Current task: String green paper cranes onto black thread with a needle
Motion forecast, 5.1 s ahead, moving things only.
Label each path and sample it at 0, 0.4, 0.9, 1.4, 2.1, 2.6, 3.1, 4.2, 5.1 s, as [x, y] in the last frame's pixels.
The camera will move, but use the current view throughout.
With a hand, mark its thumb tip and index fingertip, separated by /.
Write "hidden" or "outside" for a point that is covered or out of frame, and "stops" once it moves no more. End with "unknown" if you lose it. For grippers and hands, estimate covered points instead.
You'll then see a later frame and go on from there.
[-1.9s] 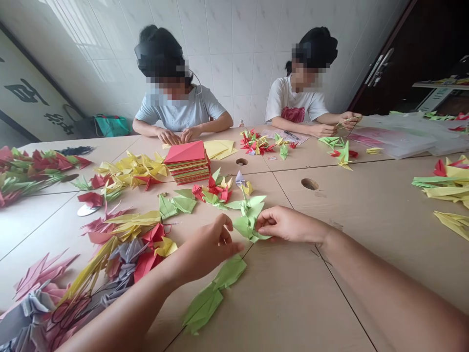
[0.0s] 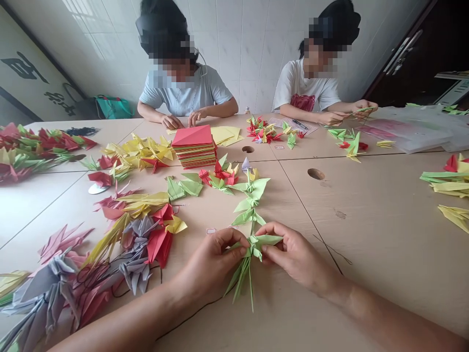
left hand: [251, 248]/[249, 251] [259, 254]/[244, 258] [255, 249]/[241, 251] [255, 247]/[242, 251] [257, 268]/[245, 221] [248, 256]/[246, 228] [253, 246]/[248, 229] [257, 259]/[251, 248] [251, 269]/[251, 258]
right hand: [258, 244]/[258, 243] [252, 251]/[267, 265] [255, 249]/[268, 259] [255, 251]/[262, 259] [266, 228]/[267, 229] [275, 232]/[268, 226] [260, 260]/[253, 264] [261, 253]/[258, 258] [259, 259]/[263, 268]

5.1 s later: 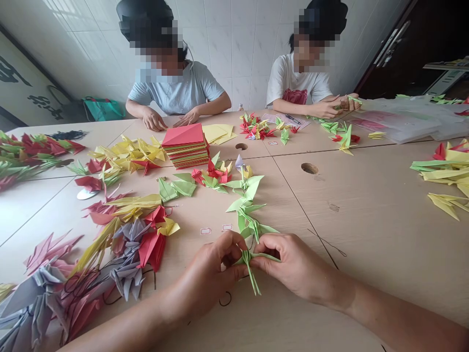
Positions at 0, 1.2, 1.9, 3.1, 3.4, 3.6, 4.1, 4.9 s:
string of green paper cranes on black thread: [248, 229] [248, 230] [249, 231] [242, 242] [242, 243] [241, 242] [241, 239] [238, 241]
left hand: [246, 268]/[245, 257] [248, 264]/[242, 255] [239, 240]/[240, 228] [222, 246]/[214, 250] [220, 244]/[211, 249] [220, 247]/[216, 252] [221, 245]/[219, 252] [228, 241]/[220, 253]
right hand: [253, 258]/[257, 267] [251, 264]/[256, 269] [264, 197]/[258, 181] [270, 193]/[265, 199] [266, 206]/[258, 200] [270, 204]/[260, 210] [275, 215]/[263, 227] [246, 264]/[241, 255]

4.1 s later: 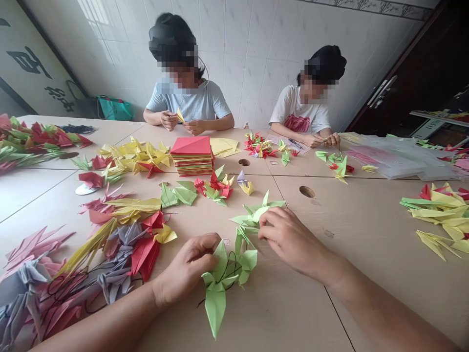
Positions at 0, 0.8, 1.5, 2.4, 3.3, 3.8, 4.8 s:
string of green paper cranes on black thread: [239, 255] [236, 257] [233, 264] [240, 279] [240, 288] [242, 281] [247, 284]
left hand: [219, 259]/[217, 267] [226, 256]/[217, 267] [218, 218]/[224, 211] [256, 251]/[257, 221] [254, 235]/[245, 227] [240, 251]/[249, 240] [252, 255]/[246, 242]
right hand: [273, 234]/[261, 245] [244, 282]/[238, 272] [255, 219]/[253, 213] [255, 228]/[247, 215] [247, 230]/[248, 232] [254, 222]/[255, 224] [254, 221]/[253, 223]

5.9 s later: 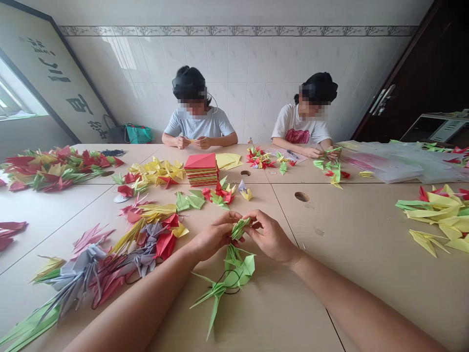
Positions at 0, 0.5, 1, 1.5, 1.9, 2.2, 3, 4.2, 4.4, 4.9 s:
string of green paper cranes on black thread: [234, 265] [234, 260] [234, 256] [234, 253] [230, 260] [229, 263] [233, 253] [243, 237] [242, 235] [250, 232]
left hand: [239, 224]/[241, 221] [232, 211]/[241, 219] [232, 212]/[239, 213] [237, 214]/[241, 223] [240, 218]/[242, 235] [246, 224]/[244, 235] [245, 248]/[250, 227] [245, 243]/[248, 216] [244, 243]/[250, 223] [246, 247]/[251, 214]
right hand: [245, 226]/[241, 222] [248, 221]/[247, 210] [255, 210]/[257, 203] [253, 212]/[255, 206] [248, 218]/[248, 215] [246, 219]/[247, 215] [260, 204]/[259, 206] [265, 200]/[264, 200] stops

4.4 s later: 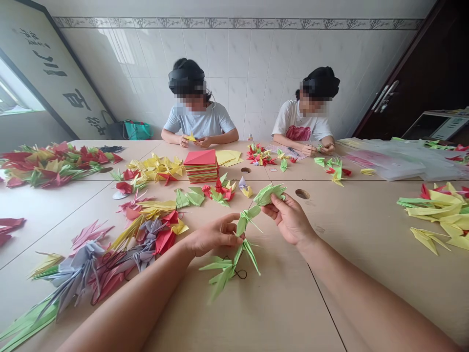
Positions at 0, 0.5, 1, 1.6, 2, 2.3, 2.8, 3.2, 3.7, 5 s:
string of green paper cranes on black thread: [243, 232] [250, 229] [248, 223] [246, 227] [236, 241] [235, 251] [236, 245] [230, 248] [233, 244] [241, 220]
left hand: [245, 240]/[250, 220] [246, 245]/[251, 211] [239, 219]/[239, 217] [241, 227]/[240, 220] [235, 211]/[242, 224] [233, 212]/[240, 236] [232, 210]/[245, 234] [234, 208]/[249, 229] [239, 213]/[254, 228] [236, 217]/[242, 220]
right hand: [270, 194]/[269, 194] [267, 197]/[267, 197] [264, 198]/[263, 199] [262, 200]/[263, 204] [260, 206]/[258, 203] [248, 227]/[244, 225] [252, 212]/[249, 212] [250, 219]/[243, 216] [251, 208]/[252, 215] [261, 201]/[263, 200]

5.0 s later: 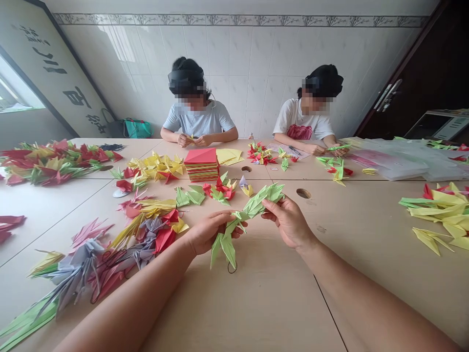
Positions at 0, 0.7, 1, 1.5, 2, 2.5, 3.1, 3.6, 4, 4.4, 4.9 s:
string of green paper cranes on black thread: [242, 219] [245, 217] [244, 219] [248, 213] [254, 212] [264, 203] [268, 199] [265, 199] [266, 199] [267, 198] [261, 201]
left hand: [237, 216]/[243, 219] [239, 216]/[246, 217] [237, 220]/[247, 216] [244, 221]/[247, 221] [246, 220]/[248, 221] [240, 218]/[241, 211] [231, 228]/[237, 210] [234, 218]/[235, 207] [231, 219]/[235, 210] [228, 215]/[232, 205] [230, 209]/[231, 198]
right hand: [262, 200]/[264, 199] [259, 202]/[260, 202] [260, 201]/[261, 201] [258, 203]/[258, 203] [251, 213]/[254, 212] [264, 199]/[267, 199] [267, 196]/[271, 196] [263, 199]/[265, 200] [263, 200]/[265, 200] [263, 200]/[265, 199] [257, 203]/[259, 203]

